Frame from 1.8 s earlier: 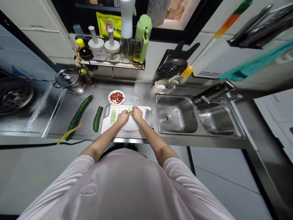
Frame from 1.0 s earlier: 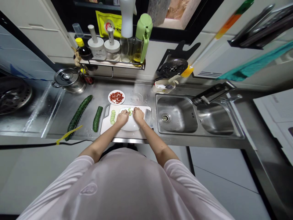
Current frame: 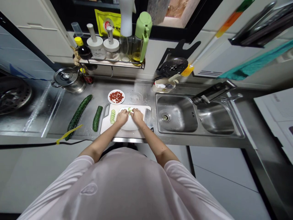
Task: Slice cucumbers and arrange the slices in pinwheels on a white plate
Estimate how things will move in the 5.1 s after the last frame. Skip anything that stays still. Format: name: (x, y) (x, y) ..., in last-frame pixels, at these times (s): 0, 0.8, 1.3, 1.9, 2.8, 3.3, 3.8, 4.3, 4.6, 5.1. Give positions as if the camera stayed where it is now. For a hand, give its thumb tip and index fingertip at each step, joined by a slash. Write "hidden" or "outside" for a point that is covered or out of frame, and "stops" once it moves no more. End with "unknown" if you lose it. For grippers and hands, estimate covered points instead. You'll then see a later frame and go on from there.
thin cucumber slice: (112, 122) (112, 122) (112, 122) (112, 122) (112, 122) (112, 122) (113, 122) (118, 118) (122, 115) (126, 120)
left hand: (128, 115)/(130, 112) (128, 115)/(130, 113) (127, 115)/(129, 113) (122, 121)/(125, 119) (112, 123)/(109, 123) (112, 123)/(111, 123) (113, 122)/(112, 122) (117, 117)/(115, 116) (121, 114)/(119, 112) (125, 117)/(124, 115)
right hand: (131, 112)/(133, 111) (131, 112)/(133, 111) (133, 112)/(134, 112) (131, 120)/(130, 121) (135, 124)/(134, 124) (137, 125)/(135, 125) (137, 125)/(136, 125) (134, 122)/(133, 122) (132, 116)/(131, 116) (128, 116)/(127, 116)

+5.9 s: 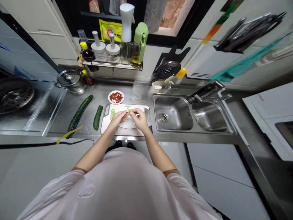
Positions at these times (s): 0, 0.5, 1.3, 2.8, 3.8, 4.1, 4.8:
thin cucumber slice: (128, 113) (128, 111) (130, 110) (136, 117) stops
left hand: (127, 111)/(129, 115) (129, 113)/(127, 110) (130, 113)/(128, 109) (135, 116)/(134, 114) stops
right hand: (131, 112)/(130, 113) (131, 113)/(131, 114) (132, 113)/(131, 114) (138, 117)/(136, 118) stops

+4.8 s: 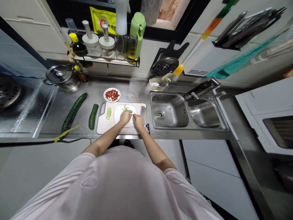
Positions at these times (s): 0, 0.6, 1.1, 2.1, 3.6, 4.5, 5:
left hand: (131, 114)/(132, 113) (131, 114)/(132, 113) (132, 114)/(132, 113) (131, 114)/(132, 113) (130, 117)/(132, 115) (108, 119)/(107, 116) (108, 118)/(106, 117)
right hand: (134, 117)/(134, 116) (134, 117)/(134, 117) (134, 117)/(134, 117) (133, 116)/(133, 115) (136, 118)/(136, 118) (135, 122)/(134, 121) (136, 123)/(134, 122)

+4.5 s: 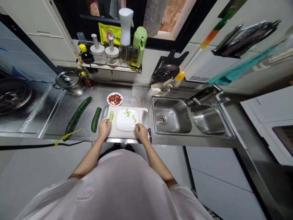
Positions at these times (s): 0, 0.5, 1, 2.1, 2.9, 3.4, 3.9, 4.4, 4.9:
thin cucumber slice: (110, 120) (110, 120) (109, 120) (118, 114) (127, 115) (128, 115) (127, 116) stops
left hand: (110, 122)/(110, 120) (111, 121)/(109, 121) (110, 121)/(109, 121) (119, 114)/(116, 112) (126, 117)/(122, 111) (124, 112)/(131, 121) (126, 117)/(126, 118) stops
right hand: (137, 126)/(136, 126) (137, 127)/(136, 126) (137, 127)/(135, 126) (132, 118)/(131, 116) (129, 112)/(128, 115) (129, 112)/(129, 114) (128, 113)/(128, 116) (128, 115)/(128, 117) (129, 116)/(129, 118)

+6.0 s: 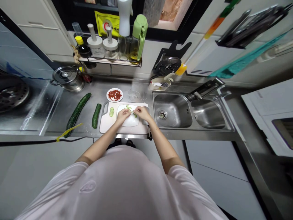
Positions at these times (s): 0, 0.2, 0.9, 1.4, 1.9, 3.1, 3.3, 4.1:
left hand: (132, 113)/(130, 112) (132, 113)/(131, 114) (133, 115)/(131, 116) (132, 115)/(131, 116) (132, 115)/(132, 113) (133, 118)/(136, 115) stops
right hand: (134, 111)/(135, 112) (135, 112)/(136, 113) (137, 113)/(137, 114) (137, 113)/(137, 114) (136, 113)/(137, 112) (140, 113)/(139, 112) stops

